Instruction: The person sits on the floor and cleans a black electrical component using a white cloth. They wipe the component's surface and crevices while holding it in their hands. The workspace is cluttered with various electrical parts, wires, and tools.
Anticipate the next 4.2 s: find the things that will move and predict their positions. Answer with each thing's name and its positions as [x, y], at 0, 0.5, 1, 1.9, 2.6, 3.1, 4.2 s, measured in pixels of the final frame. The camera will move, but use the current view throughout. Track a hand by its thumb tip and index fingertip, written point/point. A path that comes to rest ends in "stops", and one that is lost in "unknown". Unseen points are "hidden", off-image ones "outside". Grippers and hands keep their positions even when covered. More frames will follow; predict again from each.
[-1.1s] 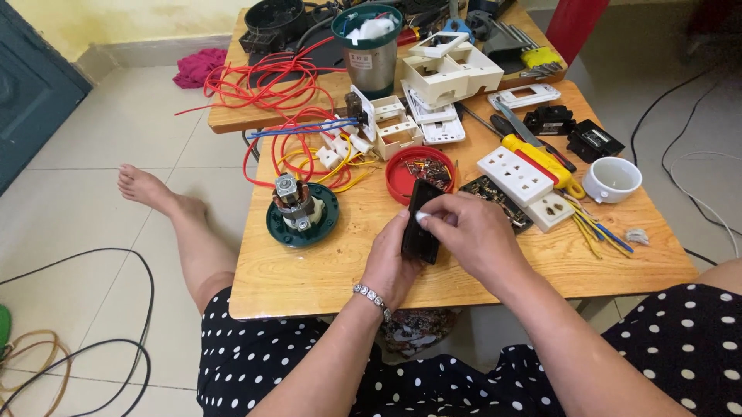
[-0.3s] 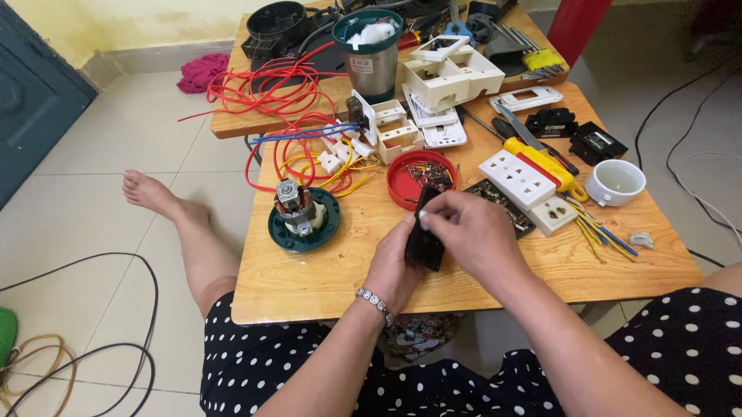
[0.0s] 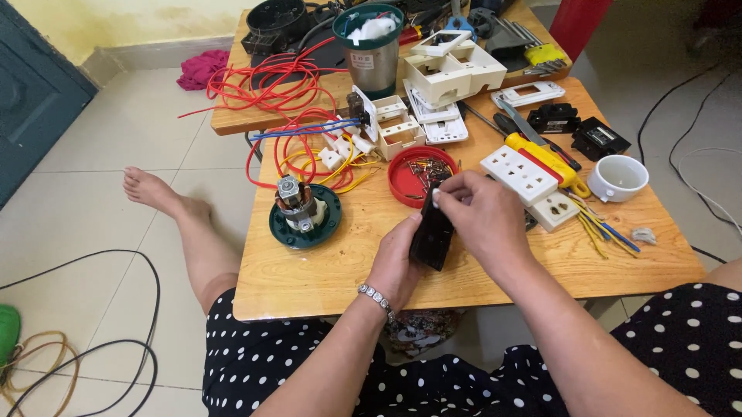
black electrical socket component: [432, 231] [427, 226] [424, 216] [425, 217] [421, 219] [429, 233] [419, 243]
small white cloth wad: [436, 197] [429, 210] [410, 236] [413, 244] [455, 209] [494, 197] [479, 192]
left hand: [424, 210]/[432, 213] [417, 208]/[430, 212] [405, 205]/[420, 214] [407, 202]/[419, 213] [409, 205]/[417, 201] [429, 259]/[428, 205] [405, 270]/[390, 231]
right hand: [438, 202]/[441, 196] [435, 213]/[436, 208] [418, 247]/[416, 239] [424, 251]/[422, 250] [461, 217]/[462, 211] [501, 205]/[505, 198] [482, 198]/[485, 183]

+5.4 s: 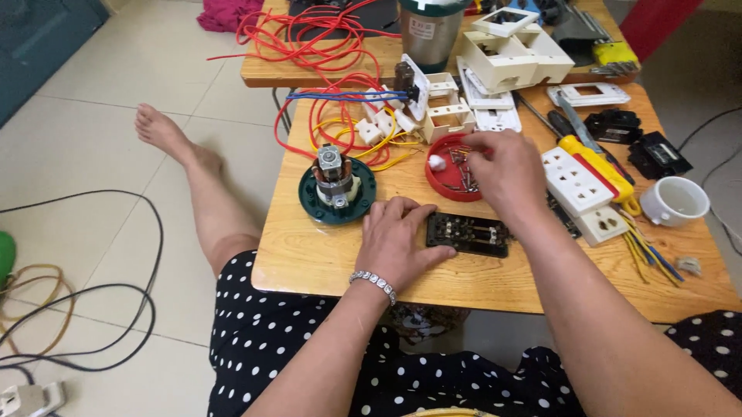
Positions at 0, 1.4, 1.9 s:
black electrical socket component: [466, 234] [442, 216] [445, 219]
left hand: [451, 253]/[433, 210] [438, 244]/[423, 196] [439, 239]/[424, 202]
right hand: [472, 160]/[464, 147] [505, 265]/[487, 252] [487, 276]/[474, 266]

